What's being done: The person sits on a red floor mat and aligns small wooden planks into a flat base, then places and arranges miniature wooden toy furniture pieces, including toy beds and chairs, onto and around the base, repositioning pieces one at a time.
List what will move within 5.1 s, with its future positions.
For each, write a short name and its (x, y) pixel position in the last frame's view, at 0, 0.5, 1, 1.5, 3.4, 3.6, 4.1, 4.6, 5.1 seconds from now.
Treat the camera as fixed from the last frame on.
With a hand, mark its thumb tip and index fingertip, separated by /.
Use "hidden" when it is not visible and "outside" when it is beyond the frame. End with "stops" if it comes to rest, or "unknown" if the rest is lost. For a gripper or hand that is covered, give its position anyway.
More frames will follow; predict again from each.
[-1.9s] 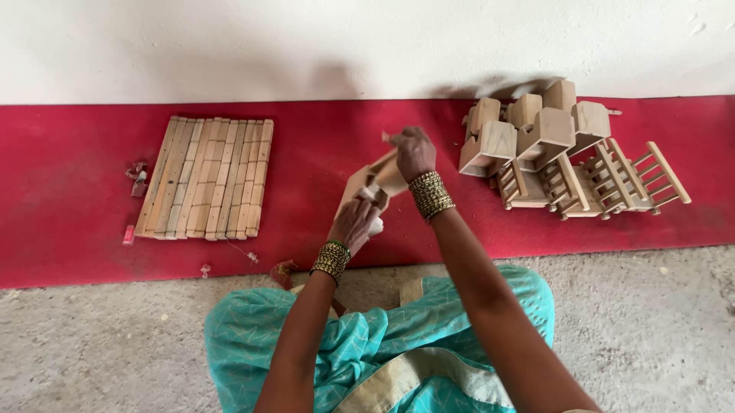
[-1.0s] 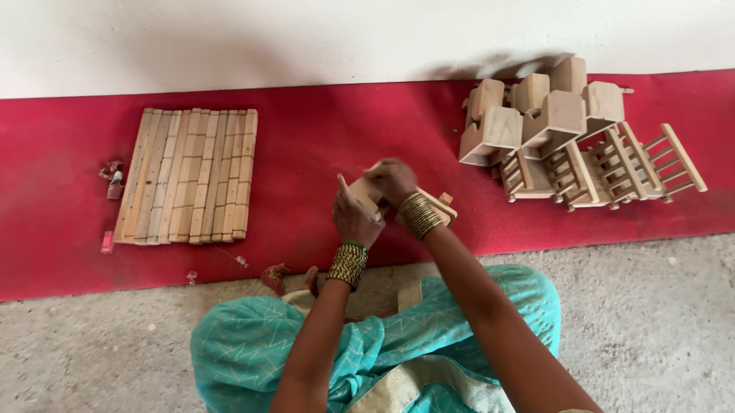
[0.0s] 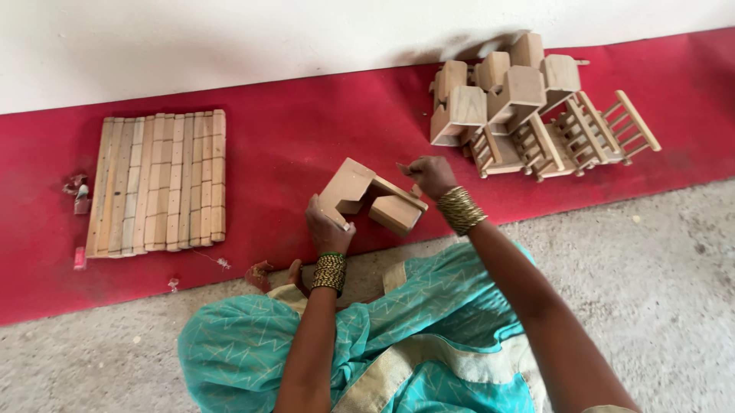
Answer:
wooden toy truck: (367, 197) (373, 188) (380, 166) (383, 158) (126, 140) (116, 141) stops
wooden toy truck: (457, 106) (457, 106) (457, 106) (457, 106) (451, 98) (442, 102) (327, 118) (331, 123) (333, 124)
small piece of sandpaper: (402, 168) (406, 146) (438, 124) (438, 140) hidden hidden hidden (339, 126) (343, 129)
left hand: (353, 218)/(314, 188) (375, 211)/(311, 164) (376, 138)/(339, 139) (370, 112)/(346, 133) (86, 136)/(82, 143) (167, 128)/(153, 132) (325, 108)/(320, 106) (309, 91)/(343, 90) (296, 90)/(321, 87)
right hand: (402, 169)/(400, 171) (402, 144)/(398, 137) (438, 124)/(443, 111) (433, 132)/(438, 119) (430, 106)/(470, 65) (424, 92)/(453, 66) (317, 143)/(321, 101) (335, 149)/(324, 129) (340, 134)/(336, 126)

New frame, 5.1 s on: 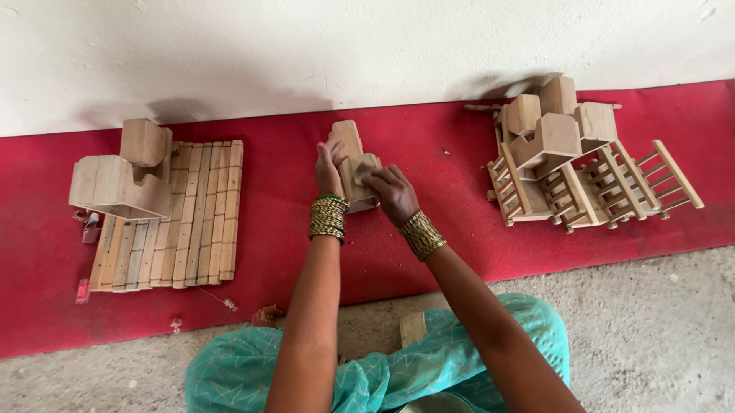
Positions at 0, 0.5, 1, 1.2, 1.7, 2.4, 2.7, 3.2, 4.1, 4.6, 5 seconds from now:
wooden toy truck: (354, 165) (353, 164) (332, 170) (331, 169) (329, 170) (347, 169) (388, 193) (386, 191) (419, 244) (370, 208) (360, 216)
small piece of sandpaper: (364, 172) (379, 172) (355, 187) (348, 172) (347, 171) (370, 189) (422, 168) (388, 174) (432, 242) (418, 171) (305, 203)
left hand: (317, 130)/(342, 125) (334, 145)/(341, 154) (290, 153)/(311, 175) (290, 153)/(304, 167) (288, 160)/(307, 179) (315, 158)/(324, 158) (371, 178)/(368, 180) (368, 181)/(363, 185) (420, 202)/(406, 173) (357, 189)/(315, 160) (338, 222)/(308, 187)
right hand: (360, 176)/(357, 168) (373, 176)/(370, 169) (360, 181)/(357, 177) (349, 171)/(346, 167) (349, 165)/(344, 161) (369, 183)/(364, 176) (436, 161)/(429, 155) (396, 169)/(381, 158) (432, 243)/(427, 239) (414, 173)/(410, 177) (308, 204)/(306, 193)

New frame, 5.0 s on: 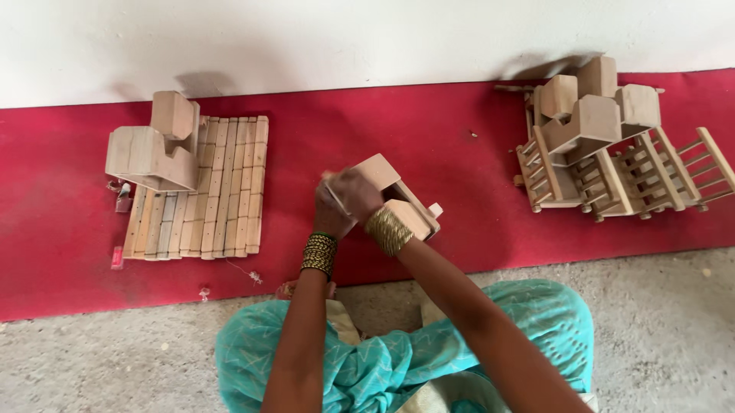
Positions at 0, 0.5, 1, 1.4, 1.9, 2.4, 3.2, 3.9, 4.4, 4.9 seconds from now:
wooden toy truck: (385, 196) (377, 197) (384, 194) (382, 197) (378, 196) (373, 161) (370, 160) (211, 146) (219, 136) (212, 137)
small piece of sandpaper: (331, 180) (392, 166) (421, 213) (414, 215) (402, 182) (455, 127) (403, 172) (439, 163) (436, 165) (432, 167)
left hand: (362, 201)/(334, 165) (362, 204)/(331, 170) (365, 197)/(332, 164) (357, 203)/(329, 169) (360, 203)/(328, 169) (346, 181)/(363, 193) (349, 180)/(358, 187) (198, 155)/(180, 196) (197, 131)/(163, 178) (182, 146)/(167, 157)
right hand: (333, 181)/(332, 170) (390, 164)/(389, 162) (421, 220)/(414, 204) (416, 222)/(413, 213) (399, 178)/(399, 178) (454, 133)/(452, 126) (400, 169)/(398, 161) (439, 170)/(441, 167) (435, 174)/(437, 167) (434, 176)/(435, 169)

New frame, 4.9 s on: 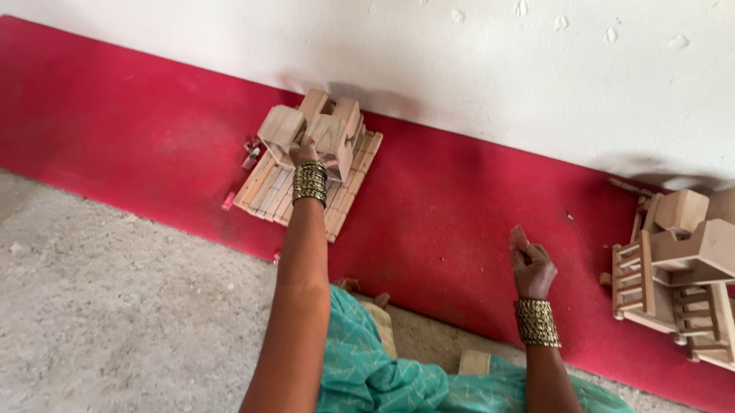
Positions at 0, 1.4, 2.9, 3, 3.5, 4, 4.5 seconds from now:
wooden toy truck: (695, 237) (702, 246) (445, 196) stops
small piece of sandpaper: (518, 235) hidden (494, 227) (495, 199) (458, 208) (465, 210) (469, 200)
left hand: (312, 138)/(296, 142) (316, 188)/(301, 179) (458, 212)/(445, 184) (458, 196)/(446, 177) (450, 176)/(448, 172) (438, 178)/(451, 184) (447, 184)/(445, 179)
right hand: (516, 245)/(519, 239) (707, 291)/(709, 285) (498, 220)/(494, 214) (499, 198)/(492, 190) (465, 219)/(450, 200) (461, 213)/(451, 193) (469, 208)/(454, 194)

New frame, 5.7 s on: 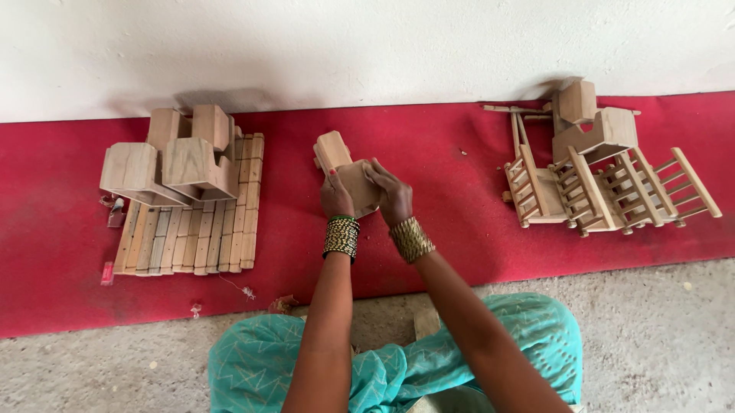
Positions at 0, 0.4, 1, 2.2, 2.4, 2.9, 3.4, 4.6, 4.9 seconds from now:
wooden toy truck: (346, 173) (316, 187) (311, 192) (365, 201) (367, 203) (368, 206) (368, 208) (342, 176) (277, 168)
small piece of sandpaper: (369, 168) (327, 214) (292, 228) (433, 165) (409, 181) (406, 196) (355, 186) (428, 193) (428, 199)
left hand: (327, 158)/(337, 159) (265, 193)/(281, 185) (291, 198)/(275, 196) (344, 209)/(366, 189) (351, 219)/(370, 200) (357, 226)/(369, 207) (362, 233)/(372, 216) (353, 200)/(303, 180) (291, 189)/(235, 172)
right hand: (374, 169)/(362, 158) (337, 211)/(318, 206) (311, 222)/(284, 207) (442, 163)/(429, 148) (417, 180)/(399, 172) (402, 191)/(391, 188) (342, 192)/(334, 190) (443, 200)/(427, 184) (438, 199)/(429, 191)

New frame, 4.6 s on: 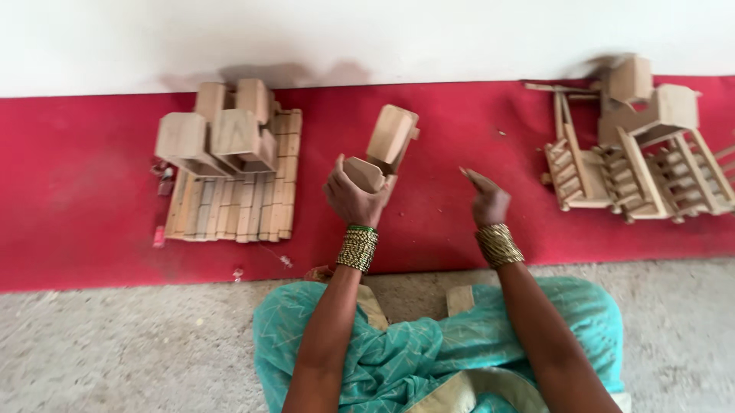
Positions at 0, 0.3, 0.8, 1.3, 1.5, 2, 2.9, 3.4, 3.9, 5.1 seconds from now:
wooden toy truck: (380, 151) (316, 143) (288, 114) (295, 124) (300, 130) (284, 118) stops
small piece of sandpaper: (465, 172) (464, 179) (455, 180) (453, 187) (458, 189) (462, 188) (458, 190) (467, 189) (387, 169) (360, 203)
left hand: (389, 177)/(341, 154) (328, 165)/(276, 145) (305, 121)/(249, 103) (319, 131)/(272, 88) (326, 149)/(283, 96) (301, 108)/(244, 84) (311, 115)/(286, 72) (354, 165)/(326, 136) (181, 146)/(169, 97) (216, 176)/(217, 97)
right hand: (481, 180)/(465, 162) (475, 179)/(465, 171) (460, 178)/(455, 172) (465, 183)/(450, 177) (468, 184)/(455, 178) (472, 186)/(459, 177) (469, 186)/(457, 176) (484, 189)/(469, 170) (386, 167)/(385, 159) (361, 196)/(362, 189)

